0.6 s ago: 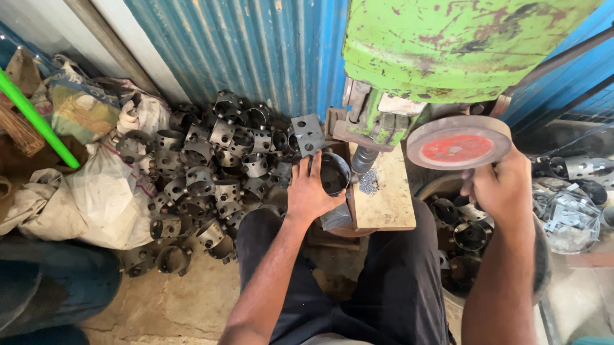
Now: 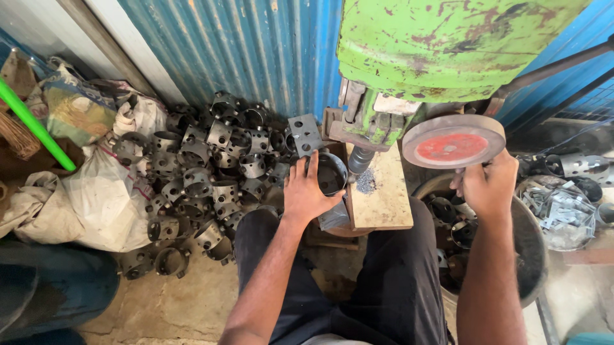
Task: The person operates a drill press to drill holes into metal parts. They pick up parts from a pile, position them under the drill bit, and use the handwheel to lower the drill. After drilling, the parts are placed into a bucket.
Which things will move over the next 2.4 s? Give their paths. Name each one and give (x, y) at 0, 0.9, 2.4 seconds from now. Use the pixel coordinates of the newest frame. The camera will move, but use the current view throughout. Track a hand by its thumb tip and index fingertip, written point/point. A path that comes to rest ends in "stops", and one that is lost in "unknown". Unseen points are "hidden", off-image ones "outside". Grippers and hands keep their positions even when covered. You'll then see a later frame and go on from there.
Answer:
right hand: (471, 151)/(460, 151) (471, 146)/(466, 127) (478, 154)/(463, 132)

